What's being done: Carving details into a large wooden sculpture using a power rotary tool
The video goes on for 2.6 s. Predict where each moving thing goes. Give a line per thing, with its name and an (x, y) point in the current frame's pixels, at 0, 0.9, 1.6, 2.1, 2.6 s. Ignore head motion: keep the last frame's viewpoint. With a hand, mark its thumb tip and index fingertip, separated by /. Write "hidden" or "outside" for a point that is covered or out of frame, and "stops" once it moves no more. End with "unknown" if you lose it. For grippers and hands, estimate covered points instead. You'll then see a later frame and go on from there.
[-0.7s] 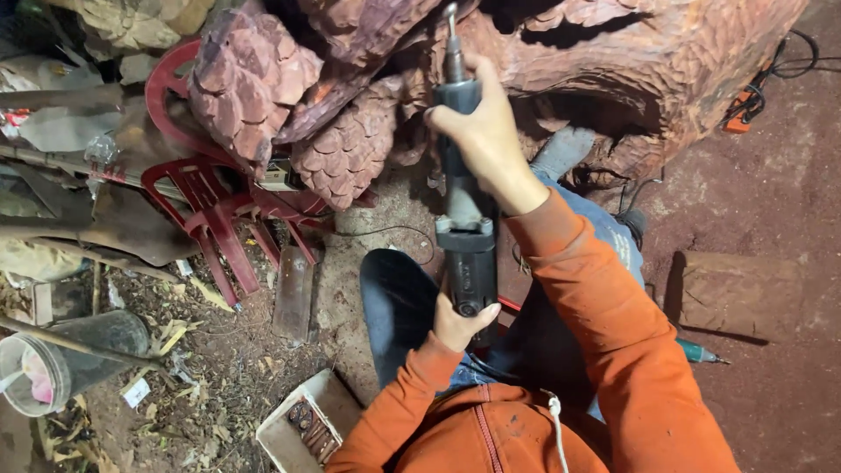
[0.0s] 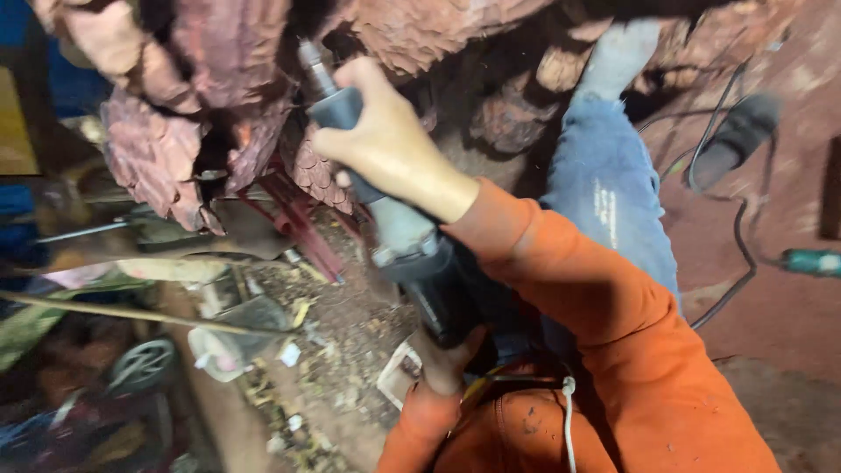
black and gray rotary grinder: (397, 223) (324, 234) (299, 256) (289, 263) (254, 281)
left hand: (482, 332)/(447, 309) (402, 370)/(352, 332) (382, 386)/(338, 357) (386, 393)/(342, 363) (363, 419)/(316, 395)
right hand: (321, 144)/(334, 95) (267, 118)/(264, 96) (244, 137)/(240, 112) (236, 144)/(242, 80) (199, 166)/(188, 134)

